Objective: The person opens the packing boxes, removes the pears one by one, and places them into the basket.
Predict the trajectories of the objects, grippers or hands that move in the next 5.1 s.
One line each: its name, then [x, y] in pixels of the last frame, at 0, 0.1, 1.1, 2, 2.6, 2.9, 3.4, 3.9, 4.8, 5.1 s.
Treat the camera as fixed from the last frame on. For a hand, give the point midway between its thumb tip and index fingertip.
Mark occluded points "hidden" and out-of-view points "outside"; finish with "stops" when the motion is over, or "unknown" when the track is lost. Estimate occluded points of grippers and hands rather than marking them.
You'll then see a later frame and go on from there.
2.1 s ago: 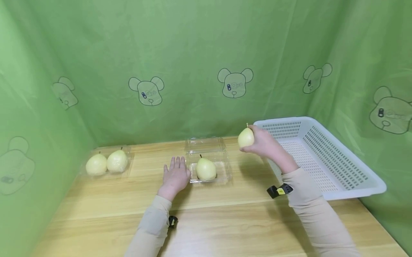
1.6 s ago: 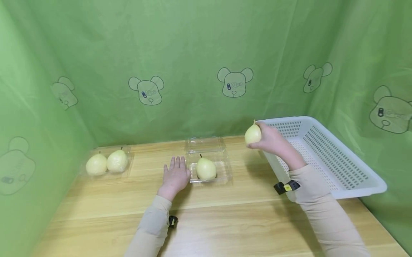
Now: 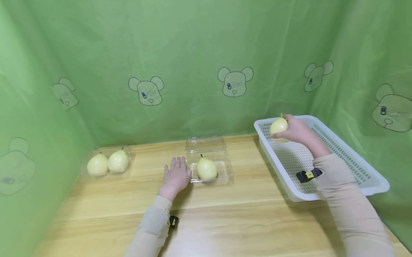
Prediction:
pale yellow pear: [279, 128] [280, 128] [294, 130] [296, 139] [298, 143] stops
right hand: [287, 125] [288, 125] [301, 127] [301, 138] [302, 142] [303, 141] [304, 140] [303, 140] [308, 132] [311, 126]

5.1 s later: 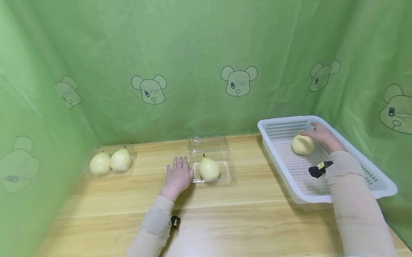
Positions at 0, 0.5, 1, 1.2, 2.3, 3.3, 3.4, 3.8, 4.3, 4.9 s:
right hand: [315, 126] [313, 120] [312, 116] [311, 115] [280, 118] [253, 130] [250, 132] [241, 138] [228, 149] [218, 160]

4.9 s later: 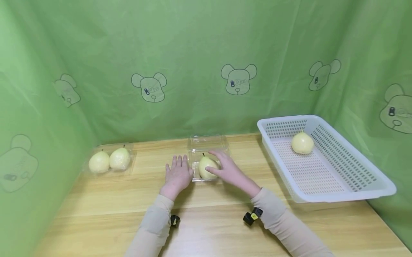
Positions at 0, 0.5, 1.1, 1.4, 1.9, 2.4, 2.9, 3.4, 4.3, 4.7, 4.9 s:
pale yellow pear with dark stem: [209, 168] [208, 168] [208, 168] [208, 167] [207, 167] [207, 166] [208, 166] [208, 164] [211, 157] [217, 152] [219, 149]
right hand: [217, 159] [216, 162] [216, 164] [215, 164] [214, 164] [215, 164] [216, 164] [216, 163] [219, 156] [225, 150] [227, 148]

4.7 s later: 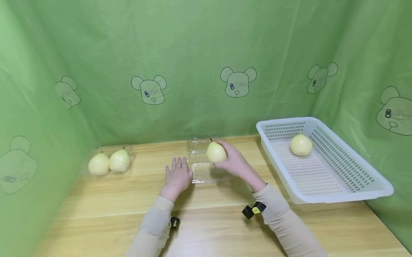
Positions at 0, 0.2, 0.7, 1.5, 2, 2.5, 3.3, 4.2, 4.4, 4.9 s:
pale yellow pear with dark stem: [216, 153] [219, 151] [221, 149] [235, 141] [247, 134] [257, 129] [274, 125] [281, 127] [282, 128] [281, 131]
right hand: [224, 152] [227, 150] [229, 147] [244, 139] [255, 134] [265, 127] [281, 124] [289, 125] [290, 125] [290, 128]

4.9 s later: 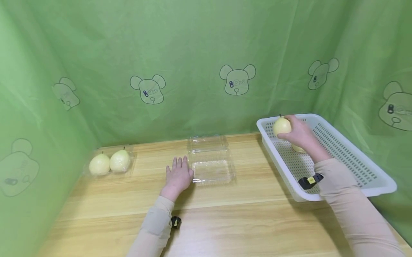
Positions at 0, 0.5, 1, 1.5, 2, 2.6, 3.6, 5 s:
pale yellow pear with dark stem: [282, 128] [282, 132] [280, 136] [280, 139] [281, 142] [280, 144] stops
right hand: [290, 126] [291, 129] [288, 133] [288, 136] [287, 138] [286, 140] [288, 139] [293, 135]

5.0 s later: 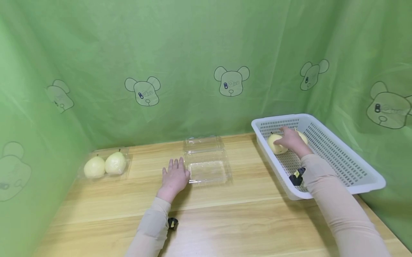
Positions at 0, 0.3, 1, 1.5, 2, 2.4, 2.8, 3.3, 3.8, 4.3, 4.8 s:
right hand: [287, 135] [287, 135] [288, 134] [288, 130] [288, 125] [290, 119] [292, 116] [291, 115] [277, 118] [264, 127] [249, 144]

